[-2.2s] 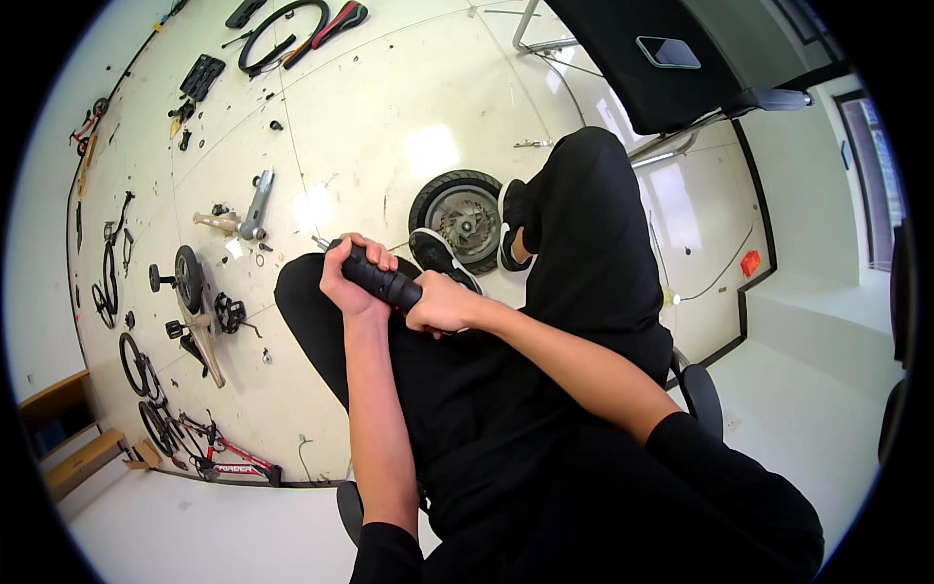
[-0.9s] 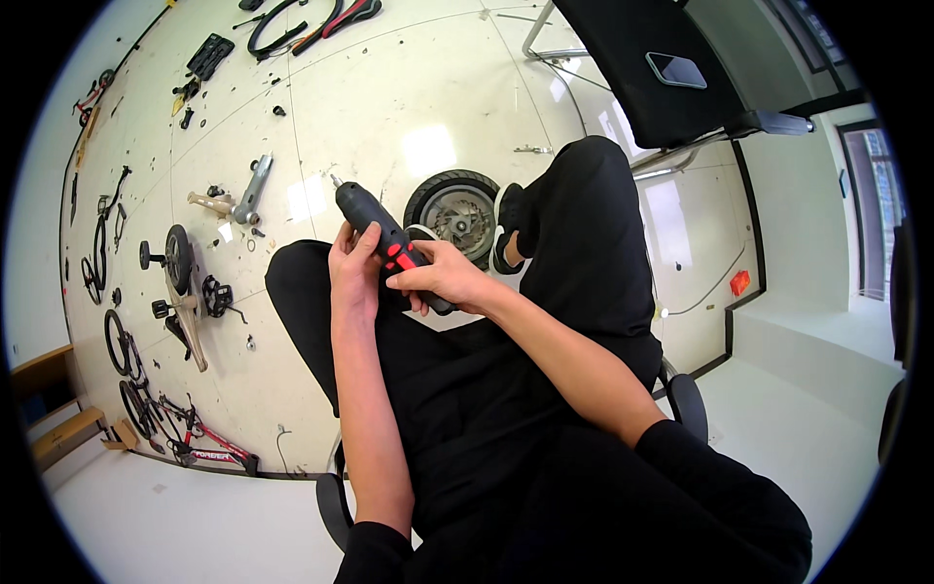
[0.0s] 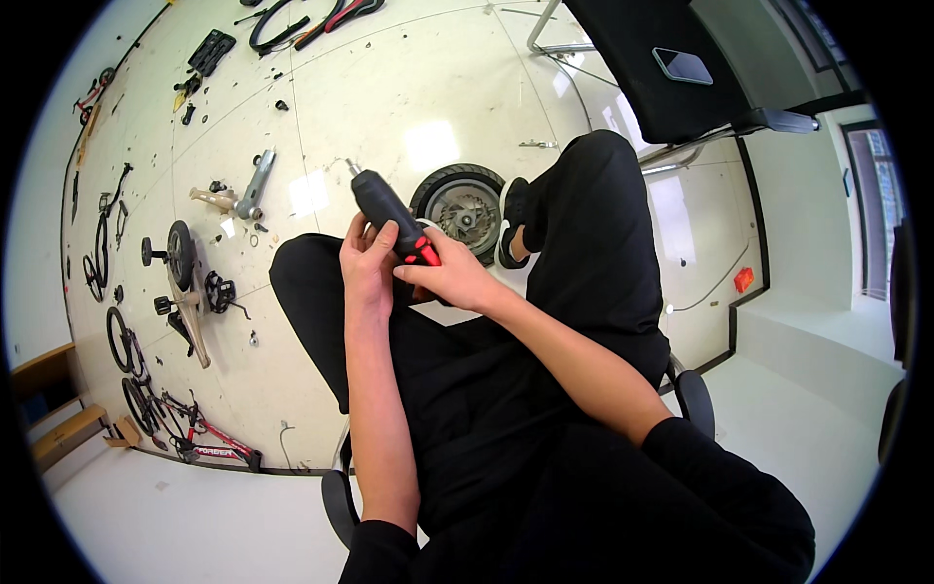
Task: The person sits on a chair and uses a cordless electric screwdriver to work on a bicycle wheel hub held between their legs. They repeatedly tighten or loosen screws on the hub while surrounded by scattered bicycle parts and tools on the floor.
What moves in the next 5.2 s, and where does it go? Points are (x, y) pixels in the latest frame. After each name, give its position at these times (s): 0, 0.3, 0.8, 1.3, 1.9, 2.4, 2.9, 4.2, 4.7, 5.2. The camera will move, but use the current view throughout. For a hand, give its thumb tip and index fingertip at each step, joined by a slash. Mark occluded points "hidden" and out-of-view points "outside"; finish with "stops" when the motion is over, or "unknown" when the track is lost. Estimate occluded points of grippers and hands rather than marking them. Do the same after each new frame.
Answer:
black and red cordless screwdriver: (394, 223) (389, 223) (392, 238) (390, 231) (401, 237) (478, 220) (484, 212) (387, 267) (387, 264) (364, 281)
left hand: (388, 220)/(387, 206) (382, 219)/(378, 204) (371, 224)/(386, 209) (380, 219)/(389, 205) (389, 213)/(382, 201) (349, 225)/(364, 213) (328, 208)/(352, 186) (361, 228)/(373, 231) (355, 216)/(364, 229) (335, 252)/(345, 246)
right hand: (400, 269)/(414, 263) (400, 267)/(423, 262) (397, 288)/(411, 288) (398, 282)/(420, 265) (415, 279)/(417, 273) (479, 245)/(489, 246) (482, 231)/(489, 239) (408, 307)/(417, 297) (413, 305)/(424, 272) (417, 295)/(411, 248)

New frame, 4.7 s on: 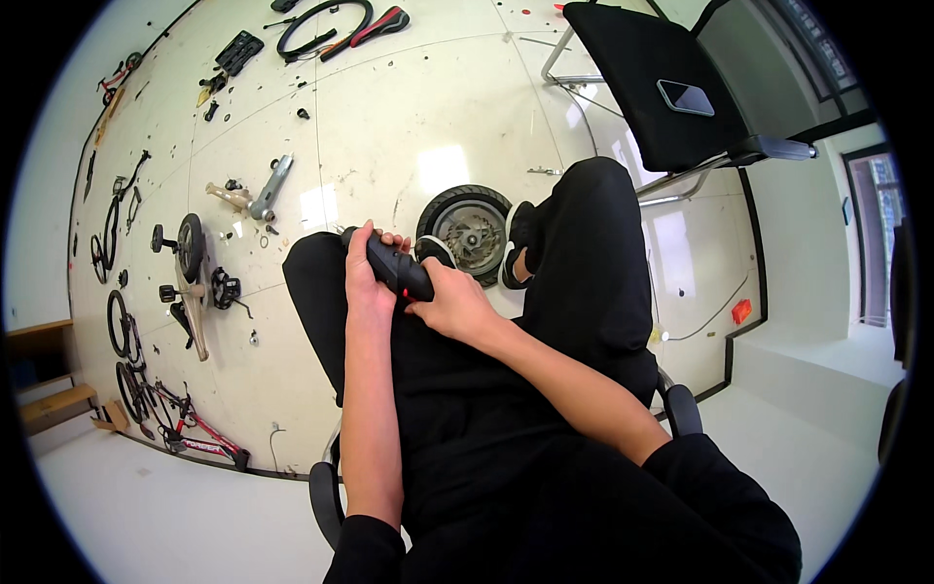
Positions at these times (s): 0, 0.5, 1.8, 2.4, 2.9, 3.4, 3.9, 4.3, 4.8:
black and red cordless screwdriver: (394, 269) (372, 278) (374, 295) (388, 316) (374, 307) (377, 311) (377, 307) (390, 297) (387, 298)
left hand: (368, 220)/(375, 234) (349, 244)/(359, 240) (325, 253)/(339, 264) (405, 295)/(399, 289) (369, 254)/(371, 267) (365, 268)/(365, 267) (370, 284)/(377, 276) (384, 274)/(392, 267) (347, 224)/(356, 243)
right hand: (415, 310)/(428, 280) (420, 298)/(418, 254) (414, 308)/(423, 265) (434, 365)/(420, 347) (435, 337)/(420, 313) (417, 315)/(417, 287) (427, 351)/(415, 334) (434, 366)/(411, 360) (413, 337)/(395, 352)

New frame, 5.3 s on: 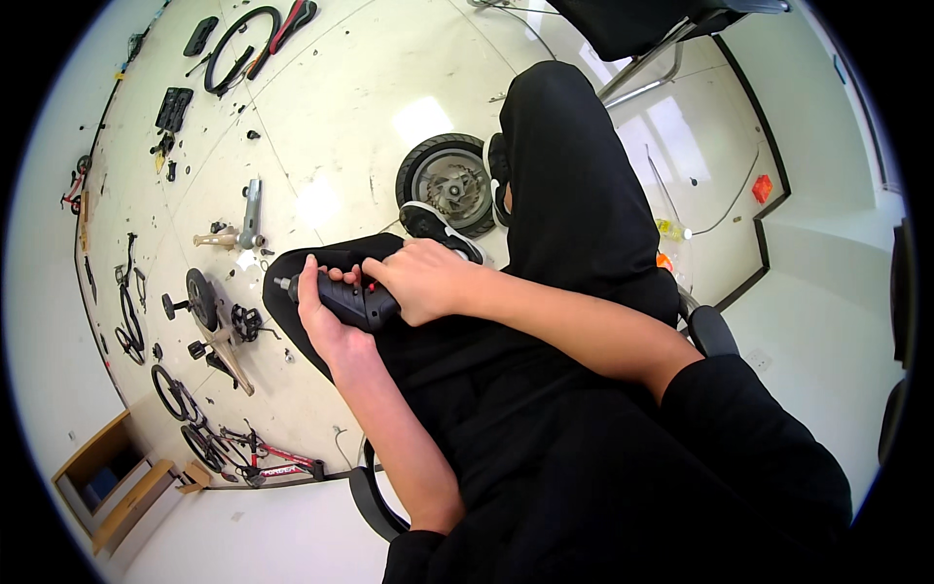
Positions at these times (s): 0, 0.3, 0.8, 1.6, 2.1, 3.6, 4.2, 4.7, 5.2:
black and red cordless screwdriver: (355, 304) (347, 308) (338, 319) (310, 355) (320, 342) (315, 284) (321, 287) stops
left hand: (305, 259)/(318, 270) (294, 268)/(307, 281) (278, 311)/(295, 303) (248, 383)/(255, 360) (242, 330)/(260, 319) (252, 312)/(280, 277) (258, 317)/(283, 280) (263, 315)/(283, 277) (261, 309)/(285, 276)
right hand: (409, 303)/(388, 283) (379, 279)/(361, 257) (379, 286)/(353, 267) (360, 333)/(362, 300) (351, 288)/(377, 296) (363, 289)/(364, 253) (367, 283)/(367, 251) (372, 279)/(371, 249) (370, 291)/(371, 263)

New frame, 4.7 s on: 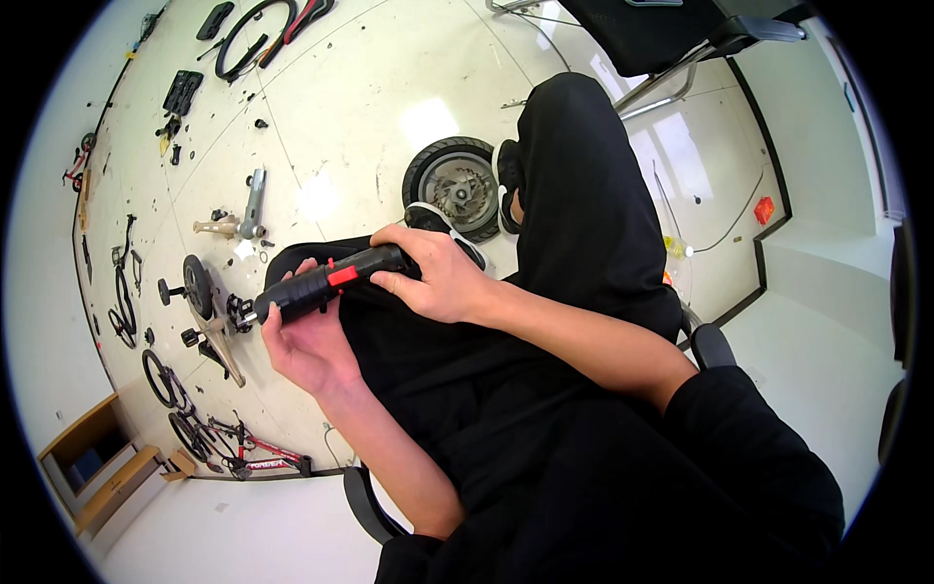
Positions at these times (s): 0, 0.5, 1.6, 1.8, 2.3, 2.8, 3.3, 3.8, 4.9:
black and red cordless screwdriver: (330, 282) (330, 286) (356, 286) (355, 286) (358, 296) (346, 306) (342, 322) (333, 374) (295, 161)
left hand: (266, 309)/(288, 272) (264, 303)/(290, 271) (326, 262)/(321, 244) (323, 261)/(320, 245) (336, 261)/(319, 253) (340, 273)/(318, 271) (324, 287)/(302, 284) (298, 337)/(279, 317) (201, 122)/(214, 165)
right hand: (381, 280)/(381, 249) (377, 291)/(379, 263) (374, 283)/(384, 313) (375, 281)/(385, 315) (374, 290)/(382, 320) (370, 300)/(390, 333) (362, 319)/(376, 348) (347, 387)/(352, 394) (351, 200)/(353, 175)

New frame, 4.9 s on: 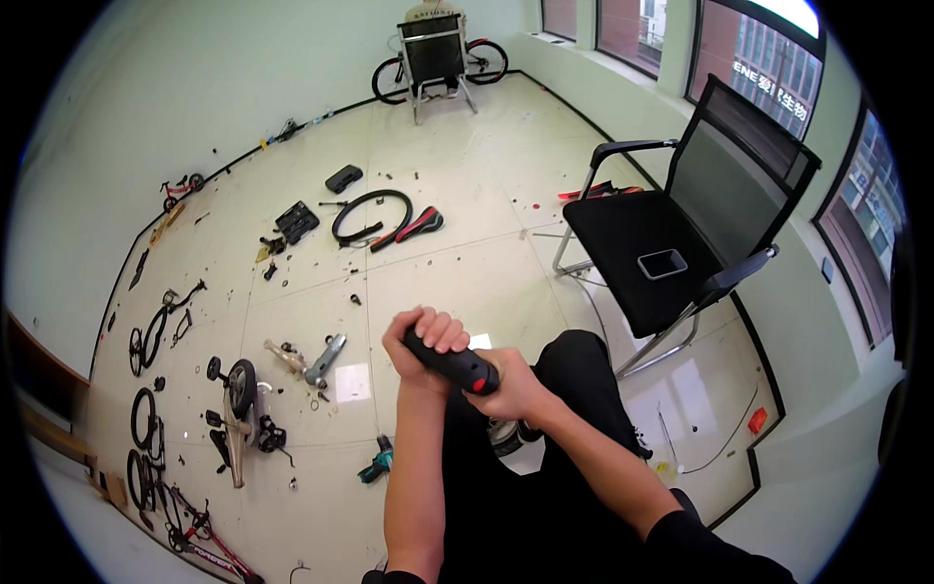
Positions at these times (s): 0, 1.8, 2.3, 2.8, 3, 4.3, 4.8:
black and red cordless screwdriver: (452, 361) (430, 282) (429, 271) (434, 255) (431, 260) (376, 277) (379, 275)
left hand: (412, 310)/(412, 339) (378, 244)/(397, 250) (371, 248)/(415, 244) (436, 256)/(441, 247) (438, 267)/(435, 251) (352, 264)/(381, 260) (353, 261)/(381, 260)
right hand: (469, 393)/(474, 380) (455, 294)/(439, 297) (453, 308)/(454, 312) (450, 292)/(446, 299) (454, 292)/(443, 305) (455, 306)/(452, 310) (450, 319)/(449, 319)

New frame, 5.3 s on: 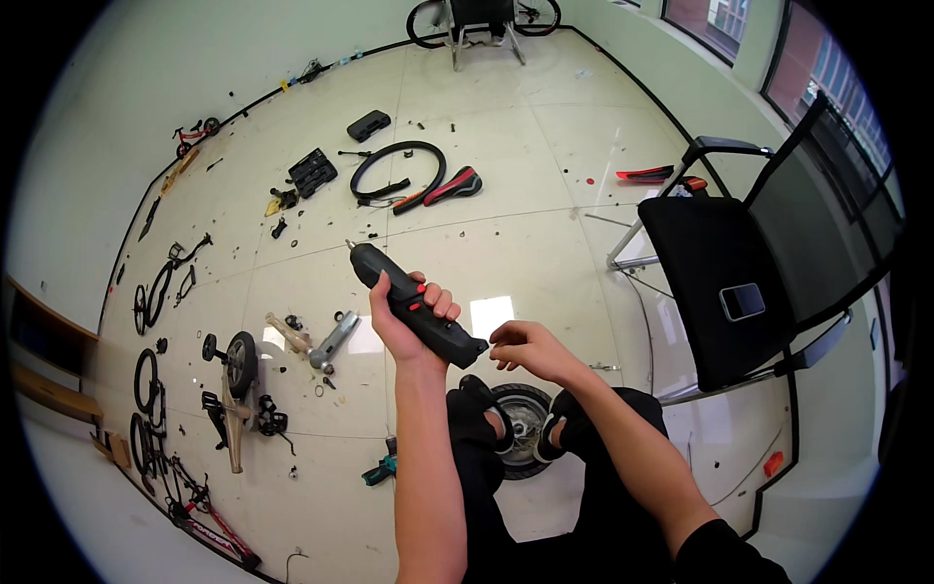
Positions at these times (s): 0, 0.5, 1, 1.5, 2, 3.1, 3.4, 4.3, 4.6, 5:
black and red cordless screwdriver: (412, 304) (448, 332) (466, 404) (390, 387) (460, 303) (471, 289) (468, 307) (465, 288) (504, 283) (515, 290)
left hand: (379, 275)/(419, 278) (434, 297)/(465, 310) (475, 384)/(489, 381) (369, 366)/(409, 369) (448, 269)/(477, 289) (443, 252)/(463, 268) (439, 272)/(455, 282) (468, 259)/(477, 276) (504, 264)/(515, 279) (460, 254)/(500, 268)
right hand: (495, 352)/(492, 344) (547, 341)/(537, 338) (531, 401)/(516, 392) (450, 342)/(433, 375) (503, 301)/(493, 323) (521, 280)/(502, 299) (512, 313)/(495, 319) (503, 342)/(503, 312) (497, 338)/(513, 314) (503, 331)/(499, 334)

